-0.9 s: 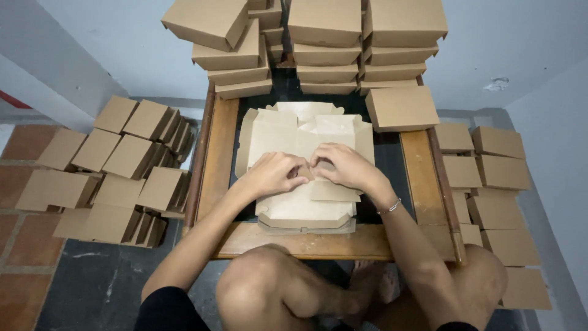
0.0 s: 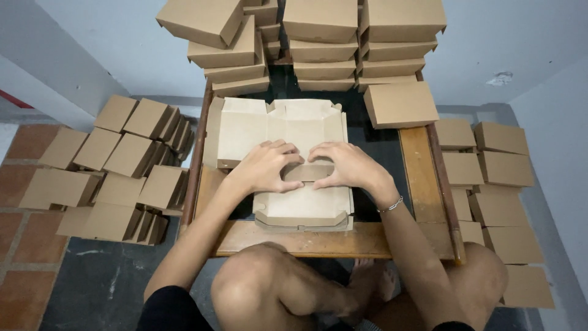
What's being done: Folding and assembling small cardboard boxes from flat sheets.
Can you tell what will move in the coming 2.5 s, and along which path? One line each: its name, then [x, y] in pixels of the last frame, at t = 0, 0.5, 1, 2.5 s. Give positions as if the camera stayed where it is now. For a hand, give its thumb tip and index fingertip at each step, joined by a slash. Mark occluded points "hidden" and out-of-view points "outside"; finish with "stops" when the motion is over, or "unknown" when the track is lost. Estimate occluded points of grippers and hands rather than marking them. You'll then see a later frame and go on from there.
left hand: [299, 186]/[297, 164] [299, 157]/[296, 156] [296, 157]/[300, 144] [317, 181]/[308, 158]
right hand: [312, 187]/[309, 163] [313, 159]/[311, 156] [326, 155]/[324, 152] [326, 163]/[337, 147]

